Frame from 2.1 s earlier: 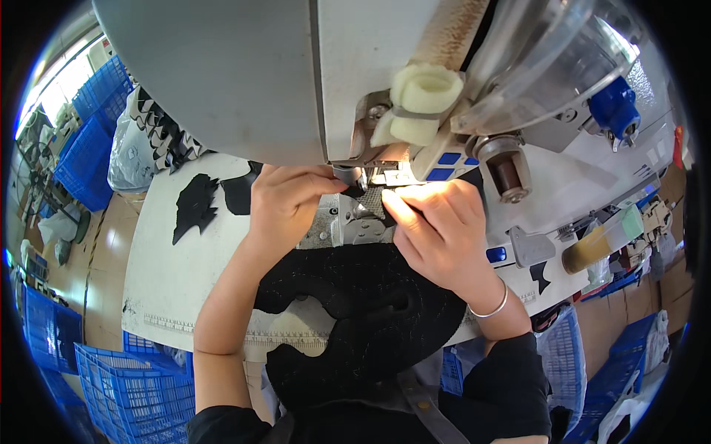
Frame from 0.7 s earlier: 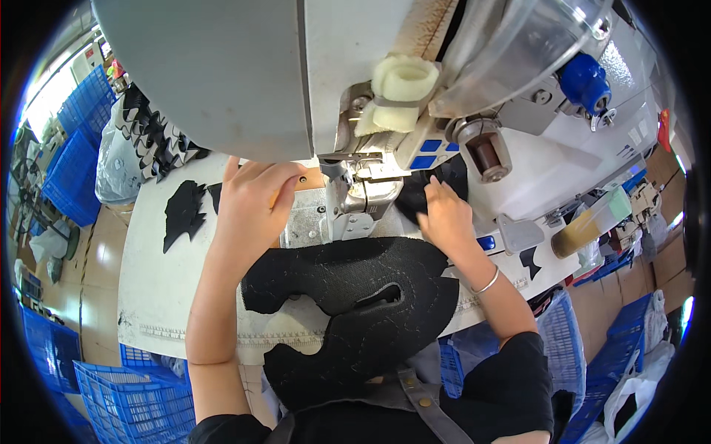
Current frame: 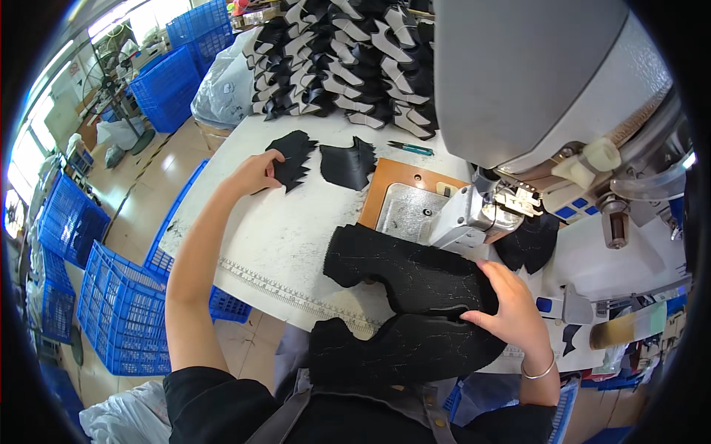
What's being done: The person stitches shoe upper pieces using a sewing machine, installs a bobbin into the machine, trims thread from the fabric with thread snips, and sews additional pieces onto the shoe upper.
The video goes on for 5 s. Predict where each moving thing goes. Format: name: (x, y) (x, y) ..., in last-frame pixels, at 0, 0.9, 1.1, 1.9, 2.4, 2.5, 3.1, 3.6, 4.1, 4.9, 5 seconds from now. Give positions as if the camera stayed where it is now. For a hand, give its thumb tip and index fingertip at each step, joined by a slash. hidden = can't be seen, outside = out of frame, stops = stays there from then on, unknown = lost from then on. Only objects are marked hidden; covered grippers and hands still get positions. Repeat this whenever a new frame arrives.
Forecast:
black mesh shoe upper: (417, 305) (518, 294) (530, 273) (521, 275) (497, 269) (509, 271) (506, 260) (534, 216) (490, 256) (519, 248) (517, 248)
small jagged black overlay piece: (289, 159) (443, 257) (453, 257) (473, 215) (459, 211) (468, 218) (471, 208) (475, 188) (462, 216) (475, 213) (474, 213)
left hand: (273, 191)/(274, 171) (444, 263)/(456, 244) (446, 254)/(465, 234) (465, 191)/(457, 172) (451, 187)/(455, 163) (441, 208)/(456, 184) (429, 209)/(457, 202) (443, 237)/(466, 211) (438, 267)/(445, 190) (431, 263)/(435, 197) (428, 261)/(434, 198)
right hand: (465, 318)/(479, 267) (486, 279)/(488, 267) (488, 270)/(488, 259) (509, 215)/(508, 243) (505, 212)/(505, 209) (503, 213)/(507, 204) (491, 227)/(492, 224) (482, 247)/(488, 226) (510, 244)/(504, 222) (502, 239)/(507, 223) (507, 233)/(504, 222)

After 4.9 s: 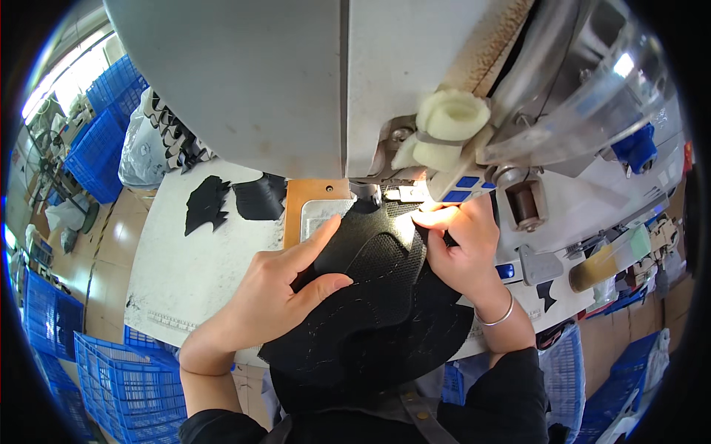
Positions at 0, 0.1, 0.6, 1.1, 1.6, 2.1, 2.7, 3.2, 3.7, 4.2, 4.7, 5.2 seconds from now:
black mesh shoe upper: (372, 277) (372, 277) (377, 264) (378, 240) (397, 213) (405, 230) (394, 230) (398, 233) (373, 257) (339, 258) (345, 247) (351, 247)
small jagged black overlay piece: (364, 225) (364, 225) (359, 204) (345, 197) (375, 210) (367, 208) hidden hidden hidden (328, 192) (325, 183) (327, 185)
left hand: (345, 282)/(332, 214) (342, 281)/(332, 215) (361, 276)/(350, 220) (387, 275)/(380, 227) (349, 240)/(365, 219) (349, 224)/(353, 210) (357, 227)/(380, 208) (356, 231)/(371, 214) (336, 243)/(338, 215) (279, 184)/(288, 169) (255, 219)/(259, 209) (245, 215)/(246, 208)
right hand: (426, 231)/(422, 216) (430, 224)/(419, 215) (430, 219)/(416, 206) (413, 228)/(409, 217) (388, 246)/(387, 237) (359, 246)/(368, 224) (407, 278)/(394, 269) (386, 275)/(387, 271) (412, 253)/(399, 229) (407, 250)/(399, 235) (415, 260)/(399, 238) (403, 314)/(391, 302)

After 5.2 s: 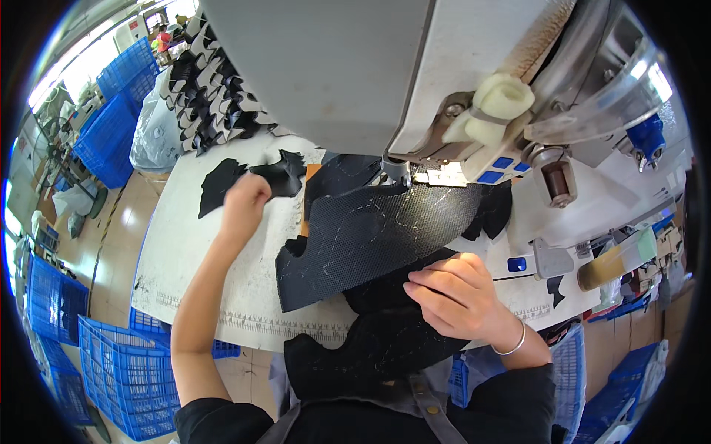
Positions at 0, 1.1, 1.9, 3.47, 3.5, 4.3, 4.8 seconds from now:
black mesh shoe upper: (378, 228) (422, 218) (398, 229) (393, 196) (393, 194) (413, 197) (358, 181)
broad black leather overlay piece: (276, 178) (393, 221) (384, 243) (423, 195) (423, 193) (414, 183) (389, 172)
left hand: (267, 195)/(268, 188) (384, 239)/(390, 212) (401, 200)/(394, 218) (380, 240)/(404, 216) (378, 236)/(403, 213) (367, 184)/(377, 186) (381, 218)/(394, 202)
right hand: (424, 297)/(415, 284) (405, 257)/(398, 279) (416, 251)/(408, 279) (419, 235)/(414, 245) (423, 246)/(421, 245) (436, 223)/(429, 209) (453, 214)/(452, 201)

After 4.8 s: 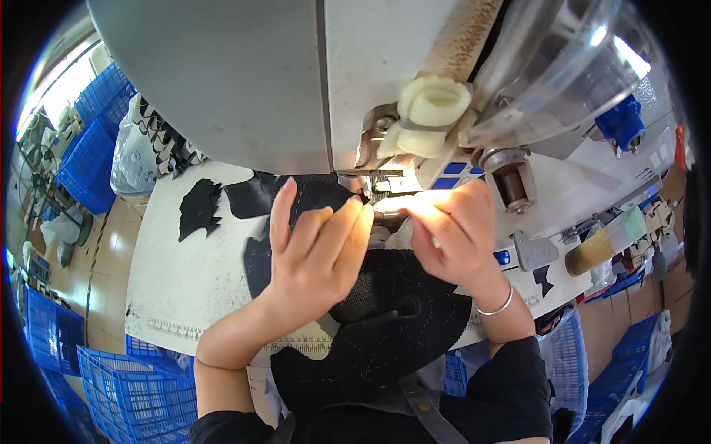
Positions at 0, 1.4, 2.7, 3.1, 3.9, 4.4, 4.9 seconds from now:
black mesh shoe upper: (322, 194) (481, 192) stops
black mesh shoe upper: (383, 311) (382, 308) (366, 290) (383, 288) (379, 273) (361, 217) (344, 275)
small jagged black overlay piece: (200, 208) (205, 231) (348, 275) (356, 224) (356, 219) (333, 191) (331, 229)
left hand: (347, 231)/(357, 214) (199, 245)/(195, 225) (346, 250)/(355, 235) (355, 192)/(350, 177) (323, 229)/(349, 218) (339, 242)/(356, 218) (331, 274)/(325, 196)
right hand: (421, 219)/(417, 205) (418, 294)/(415, 241) (404, 264)/(403, 249) (412, 207)/(403, 200) (403, 232)/(399, 209) (400, 248)/(396, 212) (424, 223)/(406, 203)

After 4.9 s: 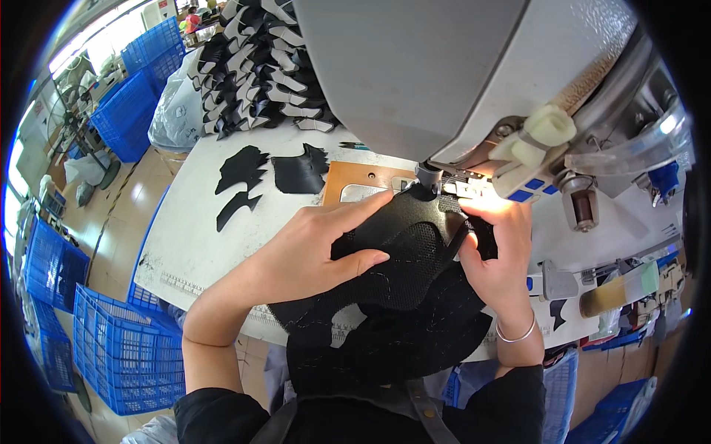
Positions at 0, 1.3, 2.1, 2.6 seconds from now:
black mesh shoe upper: (400, 264) (415, 252) (429, 228) (448, 207)
small jagged black overlay piece: (400, 216) (407, 208) (399, 184) (432, 201)
left hand: (379, 262)/(389, 185) (388, 260)/(387, 186) (406, 249)/(427, 214) (392, 228)/(419, 206)
right hand: (472, 231)/(463, 209) (477, 215)/(464, 200) (460, 225)/(457, 214) (435, 237)/(441, 223)

